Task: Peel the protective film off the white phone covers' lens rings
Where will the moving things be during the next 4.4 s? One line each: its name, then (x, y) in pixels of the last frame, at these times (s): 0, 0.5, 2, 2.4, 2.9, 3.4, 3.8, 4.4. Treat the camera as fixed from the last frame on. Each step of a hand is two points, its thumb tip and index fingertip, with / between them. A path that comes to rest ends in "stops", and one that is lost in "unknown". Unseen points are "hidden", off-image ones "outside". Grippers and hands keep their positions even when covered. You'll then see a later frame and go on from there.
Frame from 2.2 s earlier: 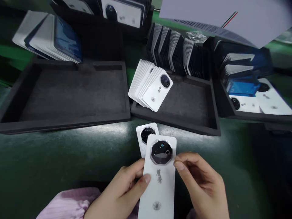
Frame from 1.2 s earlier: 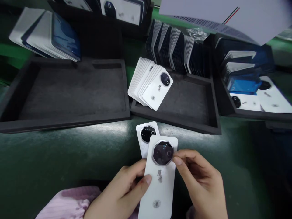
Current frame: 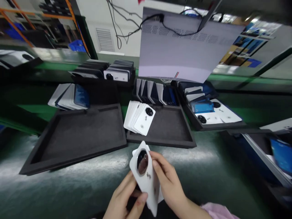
white phone back cover: (147, 178) (148, 120) (147, 118) stops
white phone back cover: (144, 174) (144, 174) (146, 190) (148, 195) (148, 197) (149, 200) stops
left hand: (146, 190)/(149, 169) (137, 173)/(144, 167) (143, 183)/(146, 192) (144, 190)/(149, 196) (144, 195)/(147, 202) (145, 190)/(148, 197) stops
right hand: (153, 158)/(146, 152) (149, 116)/(152, 113) (156, 171)/(153, 161) (156, 172)/(154, 176) (159, 171)/(158, 173) (158, 172)/(157, 171) (161, 169)/(159, 172) (161, 169)/(158, 174)

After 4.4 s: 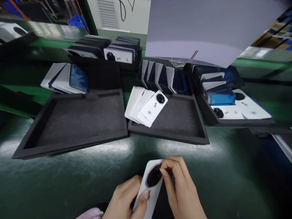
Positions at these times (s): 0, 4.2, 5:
white phone back cover: (149, 193) (140, 192) (144, 192)
left hand: (145, 189)/(148, 197) (139, 176)/(143, 193) (138, 184)/(144, 190)

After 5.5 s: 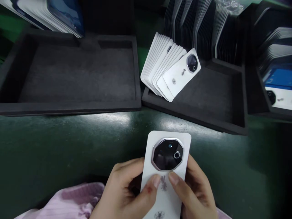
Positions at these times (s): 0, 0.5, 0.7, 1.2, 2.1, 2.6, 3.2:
right hand: (169, 169)/(171, 149) (170, 170)/(171, 150) (170, 170)/(170, 152) (172, 170)/(171, 154) (171, 166)/(170, 155) (168, 165)/(168, 152) (167, 165)/(166, 154)

